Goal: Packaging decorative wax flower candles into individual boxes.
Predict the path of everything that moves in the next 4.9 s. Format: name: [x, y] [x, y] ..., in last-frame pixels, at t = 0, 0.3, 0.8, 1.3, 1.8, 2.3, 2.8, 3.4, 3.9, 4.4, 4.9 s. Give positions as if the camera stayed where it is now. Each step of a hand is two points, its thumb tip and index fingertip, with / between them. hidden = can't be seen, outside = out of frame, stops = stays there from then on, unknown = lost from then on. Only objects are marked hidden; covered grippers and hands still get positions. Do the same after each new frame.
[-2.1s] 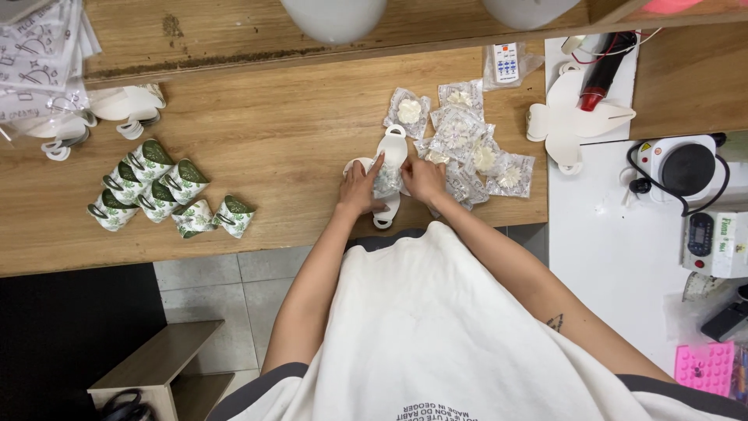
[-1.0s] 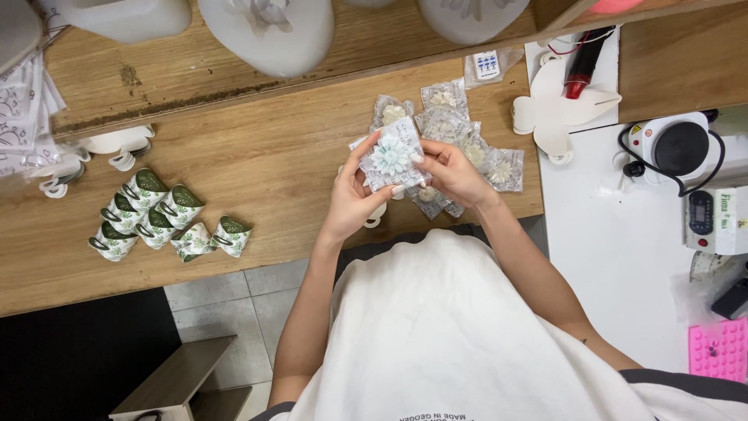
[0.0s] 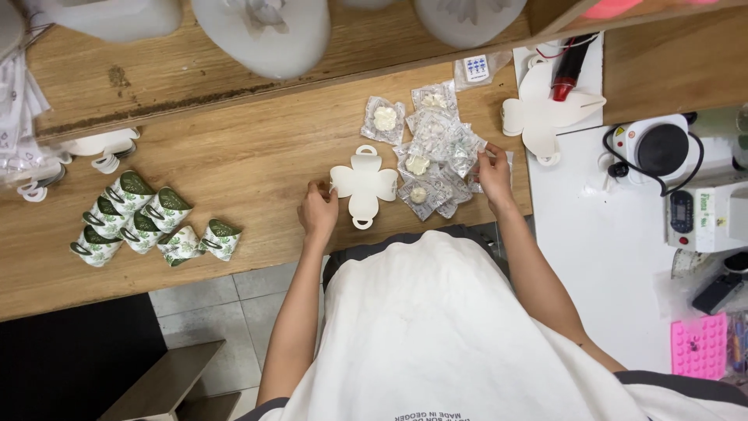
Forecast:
leaf-print paper gift box, white inside: [365, 185] [316, 174] [140, 158] [200, 146] [232, 159] [207, 144] stops
leaf-print paper gift box, white inside: [221, 240] [221, 240] [221, 240] [221, 240] [221, 240] [223, 243] [322, 209] [349, 194] [351, 194] [350, 191] [355, 198]
left hand: [337, 190]/[325, 187] [310, 192]/[296, 179] [197, 169]/[168, 164] [238, 159]/[218, 151] [258, 185]/[238, 172] [244, 227]/[202, 252] [324, 218]/[311, 195] [362, 207]/[341, 189] [346, 193]/[347, 195] [352, 193]/[349, 192] [344, 191]/[340, 197]
right hand: [481, 150]/[484, 146] [498, 152]/[507, 147] [491, 144]/[504, 138] [493, 154]/[506, 147] [474, 155]/[485, 142] [455, 162]/[464, 146] [374, 199]/[365, 180] [363, 196]/[350, 186] [361, 199]/[363, 191] [366, 196]/[360, 187] [366, 195]/[380, 202]

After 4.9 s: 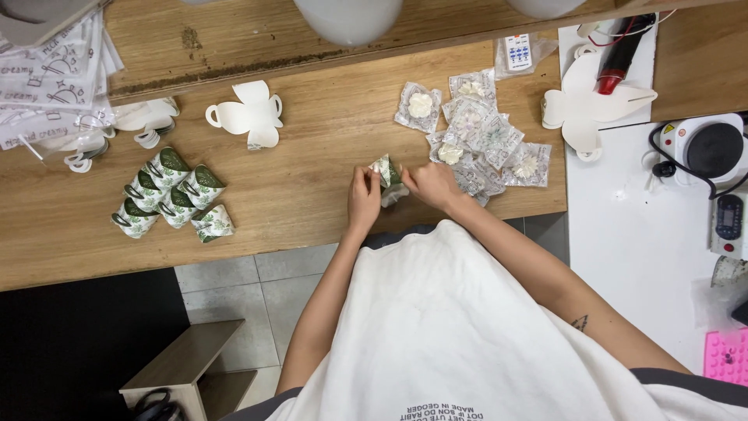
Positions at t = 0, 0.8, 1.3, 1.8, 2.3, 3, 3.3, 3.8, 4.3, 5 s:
leaf-print paper gift box, white inside: [387, 179] [376, 173] [381, 167] [385, 167] [389, 168] [391, 165] [393, 165] [444, 162] stops
wrapped white wax flower: hidden hidden hidden hidden hidden [393, 169] [392, 169] [399, 148] [407, 143] [418, 142]
left hand: [377, 171]/[372, 178] [384, 197]/[378, 189] [376, 165]/[375, 165] [380, 169]/[378, 174] [372, 163]/[372, 167] [392, 208]/[383, 148] [393, 209]/[383, 148] [406, 170]/[393, 134] [407, 171]/[397, 125] [411, 170]/[402, 124]
right hand: [398, 177]/[411, 185] [393, 173]/[391, 169] [392, 173]/[390, 167] [395, 170]/[396, 166] [397, 188]/[394, 158] [417, 174]/[409, 150] [403, 162]/[407, 159] [417, 147]/[419, 142] [441, 121]/[429, 122] [443, 137]/[438, 120]

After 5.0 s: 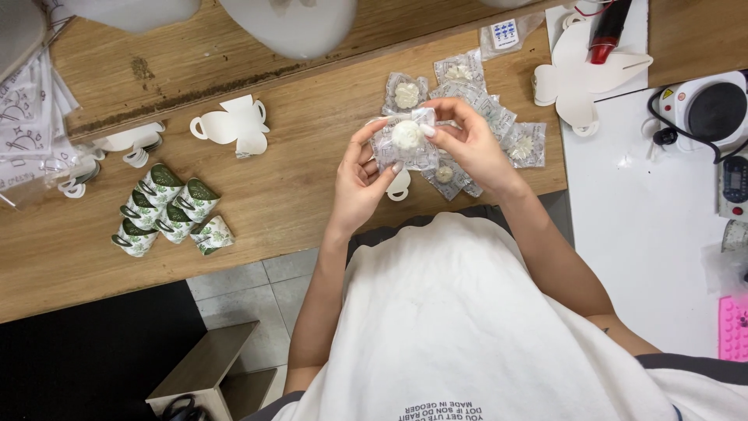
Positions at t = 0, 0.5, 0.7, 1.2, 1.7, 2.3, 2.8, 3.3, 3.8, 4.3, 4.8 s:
leaf-print paper gift box, white inside: [399, 185] [399, 185] [399, 185] [399, 185] [399, 185] [388, 148] [204, 123] [200, 107] [210, 113] [227, 118] [255, 115]
wrapped white wax flower: [406, 138] [412, 143] [412, 146] [421, 153] [463, 85] [459, 52] stops
left hand: [400, 168]/[386, 122] [409, 178]/[390, 121] [413, 176]/[389, 119] [390, 139]/[397, 142] [387, 166]/[368, 148] [362, 166]/[360, 158] [220, 133]/[215, 122] [205, 124]/[202, 115] [268, 137]/[252, 135] [288, 141]/[247, 135] [239, 134]/[230, 120]
right hand: [429, 132]/[423, 114] [434, 105]/[432, 113] [426, 111]/[428, 122] [441, 113]/[440, 127] [492, 51]/[487, 63] [501, 101]/[524, 69] [525, 103]/[546, 78] [528, 102]/[546, 84] [520, 113]/[537, 92] [517, 120]/[531, 101] [517, 123]/[527, 106]

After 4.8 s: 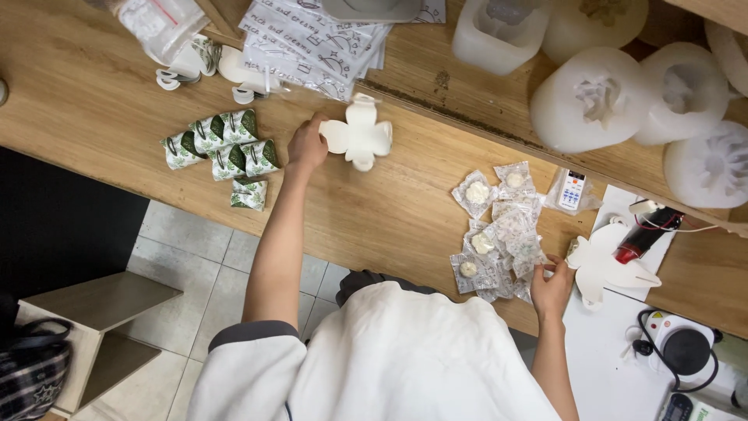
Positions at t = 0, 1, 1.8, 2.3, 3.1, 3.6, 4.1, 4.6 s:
leaf-print paper gift box, white inside: [259, 157] [259, 157] [409, 245] [434, 252] [441, 250] [449, 250] [451, 254] [452, 256]
left hand: [320, 134]/[320, 120] [284, 139]/[234, 140] [401, 253]/[398, 232] [430, 264]/[418, 237] [424, 242]/[422, 242] [439, 248]/[436, 247] [443, 246]/[433, 228] [428, 238]/[425, 245]
right hand: [539, 265]/[551, 257] [537, 258]/[556, 247] [439, 262]/[446, 234] [444, 262]/[451, 249] [443, 259]/[445, 253] [449, 259]/[446, 248] [458, 257]/[463, 259] [457, 257]/[440, 245]

